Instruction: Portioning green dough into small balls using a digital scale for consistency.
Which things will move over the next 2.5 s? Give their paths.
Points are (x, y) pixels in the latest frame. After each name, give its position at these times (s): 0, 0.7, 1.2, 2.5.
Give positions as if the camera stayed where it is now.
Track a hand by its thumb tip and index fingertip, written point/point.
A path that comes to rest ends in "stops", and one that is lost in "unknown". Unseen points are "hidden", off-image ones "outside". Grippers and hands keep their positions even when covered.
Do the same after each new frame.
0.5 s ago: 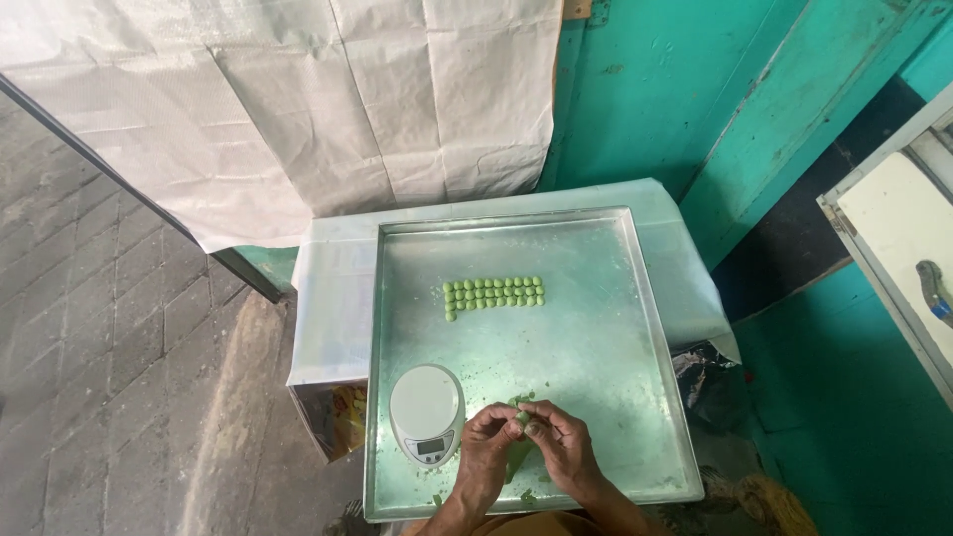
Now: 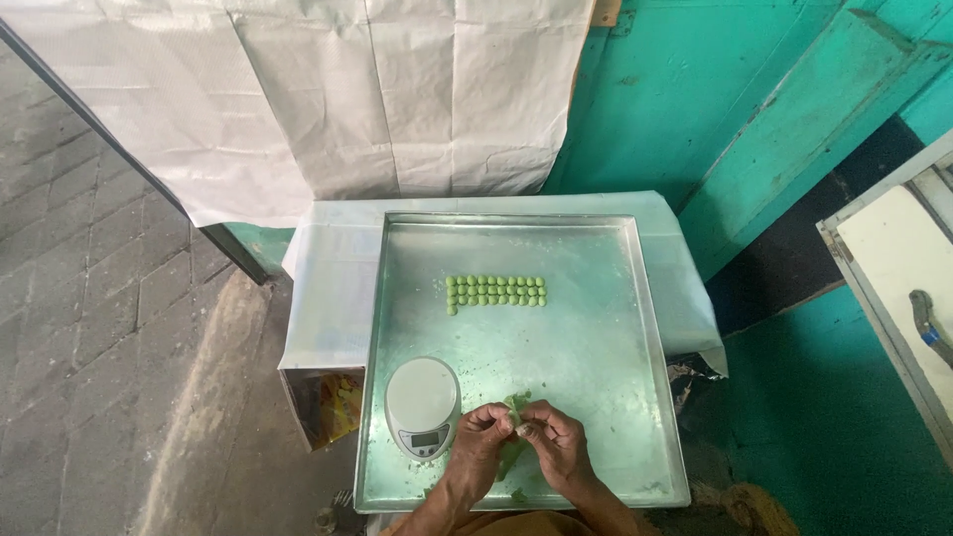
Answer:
small piece of green dough: (515, 414) (517, 416) (524, 432) (524, 429)
left hand: (512, 420)/(513, 428) (511, 420)/(520, 421) (514, 428)/(522, 434) (515, 431)/(527, 409)

